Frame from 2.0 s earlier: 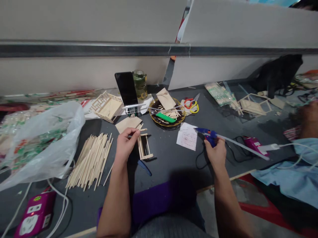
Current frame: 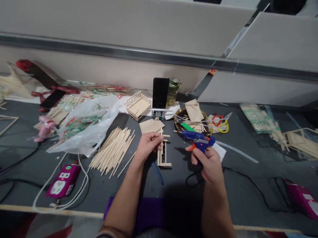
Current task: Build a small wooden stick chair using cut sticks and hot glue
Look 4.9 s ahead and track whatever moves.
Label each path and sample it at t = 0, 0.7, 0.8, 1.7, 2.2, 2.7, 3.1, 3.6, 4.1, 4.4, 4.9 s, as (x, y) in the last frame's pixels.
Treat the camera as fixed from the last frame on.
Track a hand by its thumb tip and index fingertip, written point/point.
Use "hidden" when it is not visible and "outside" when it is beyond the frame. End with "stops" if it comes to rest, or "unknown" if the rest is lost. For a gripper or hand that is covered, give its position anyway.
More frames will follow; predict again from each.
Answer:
blue hot glue gun: (200, 140) (192, 141) (192, 140) (226, 160) (221, 160) stops
short cut wooden stick: (161, 136) (167, 149) (170, 153) (179, 158) (178, 162) (172, 149) stops
left hand: (167, 137)/(163, 140) (169, 148)/(168, 142) (170, 148)/(168, 143) (167, 139)/(164, 133) (166, 137)/(164, 136) stops
right hand: (194, 147)/(192, 146) (188, 147)/(187, 147) (187, 147)/(187, 146) (227, 165)/(227, 170) (184, 158)/(178, 158) (171, 148)/(170, 149) (165, 149)/(165, 151) (166, 150)/(166, 152) stops

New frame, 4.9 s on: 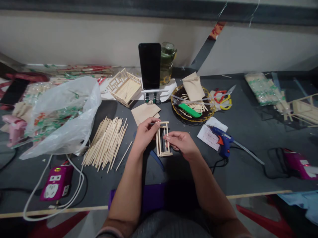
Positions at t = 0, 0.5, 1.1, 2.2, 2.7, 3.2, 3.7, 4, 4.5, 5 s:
blue hot glue gun: (223, 139) (223, 139) (223, 139) (220, 136) (230, 138) (233, 140) (228, 140) (230, 140) (246, 141) (226, 145)
short cut wooden stick: (167, 137) (168, 137) (167, 136) (168, 130) stops
white paper slip with red writing: (212, 133) (212, 133) (212, 133) (212, 133) (218, 134) (219, 137) (212, 139) (211, 138) (218, 139) (218, 139)
left hand: (162, 122)/(161, 122) (162, 122)/(161, 123) (164, 127)/(163, 129) (165, 122)/(165, 127) stops
right hand: (165, 137)/(163, 138) (165, 137)/(163, 138) (164, 138)/(163, 139) (221, 145)/(220, 145) (229, 145)/(232, 145) (233, 150)/(235, 148) (227, 151)/(232, 147) (227, 150)/(234, 147) (239, 149)/(245, 143) (225, 152)/(232, 150)

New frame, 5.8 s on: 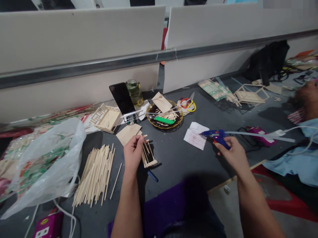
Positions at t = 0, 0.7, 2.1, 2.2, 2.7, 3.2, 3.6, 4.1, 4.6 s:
blue hot glue gun: (217, 136) (195, 141) (207, 128) (196, 127) (169, 134) stops
white paper slip with red writing: (196, 136) (172, 143) (175, 145) stops
right hand: (214, 143)/(221, 142) (194, 148)/(201, 147) (200, 139)/(203, 133) (191, 138)/(192, 134) (166, 142)/(165, 141) (168, 143)/(168, 143) stops

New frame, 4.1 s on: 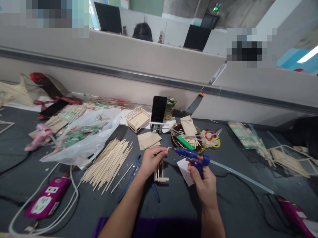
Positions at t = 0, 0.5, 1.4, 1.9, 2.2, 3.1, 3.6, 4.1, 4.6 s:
blue hot glue gun: (194, 157) (195, 158) (194, 158) (194, 157) (194, 157) (194, 164) (192, 167) stops
short cut wooden stick: (167, 150) (167, 150) (167, 150) (166, 150) (167, 150) (158, 149) stops
left hand: (167, 151)/(170, 153) (168, 151)/(170, 153) (170, 152)/(167, 154) (169, 150)/(168, 153) (168, 150)/(169, 153) (156, 140)/(156, 144) (154, 141)/(154, 143) stops
right hand: (191, 166)/(189, 163) (191, 166)/(189, 164) (190, 166)/(189, 164) (190, 165)/(188, 164) (190, 165)/(188, 163) (190, 170)/(188, 170) (188, 175)/(186, 174) stops

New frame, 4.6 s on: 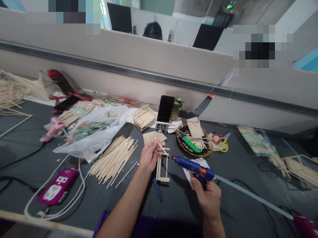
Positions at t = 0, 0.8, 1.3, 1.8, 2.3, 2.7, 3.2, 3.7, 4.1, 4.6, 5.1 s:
blue hot glue gun: (196, 169) (196, 169) (196, 168) (195, 167) (194, 167) (196, 167) (194, 166) (211, 168) (224, 179) (214, 179) (214, 179)
short cut wooden stick: (162, 148) (162, 148) (160, 146) (160, 146) (160, 145) (161, 146) (161, 146) (162, 147) (164, 148) (167, 155) (171, 155)
left hand: (158, 139)/(159, 142) (158, 139)/(159, 141) (159, 138)/(159, 139) (159, 139)/(160, 139) (158, 140)/(159, 139) (156, 140)/(159, 139) (158, 140)/(160, 140) (159, 140)/(161, 140) (163, 139)/(163, 140) (169, 145)/(168, 146) (173, 147)/(171, 150)
right hand: (192, 176)/(191, 175) (191, 176)/(189, 175) (190, 176)/(189, 174) (190, 175)/(188, 174) (190, 174)/(188, 174) (190, 174)/(188, 173) (189, 174)/(187, 173) (206, 175)/(203, 175) (230, 183)/(225, 184) (191, 160)/(188, 162) (172, 155)/(172, 157)

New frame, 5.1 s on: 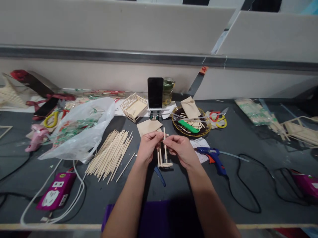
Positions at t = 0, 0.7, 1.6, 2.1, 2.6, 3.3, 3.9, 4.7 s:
short cut wooden stick: (165, 141) (170, 149) stops
right hand: (165, 141)/(166, 143) (168, 146)/(169, 148) stops

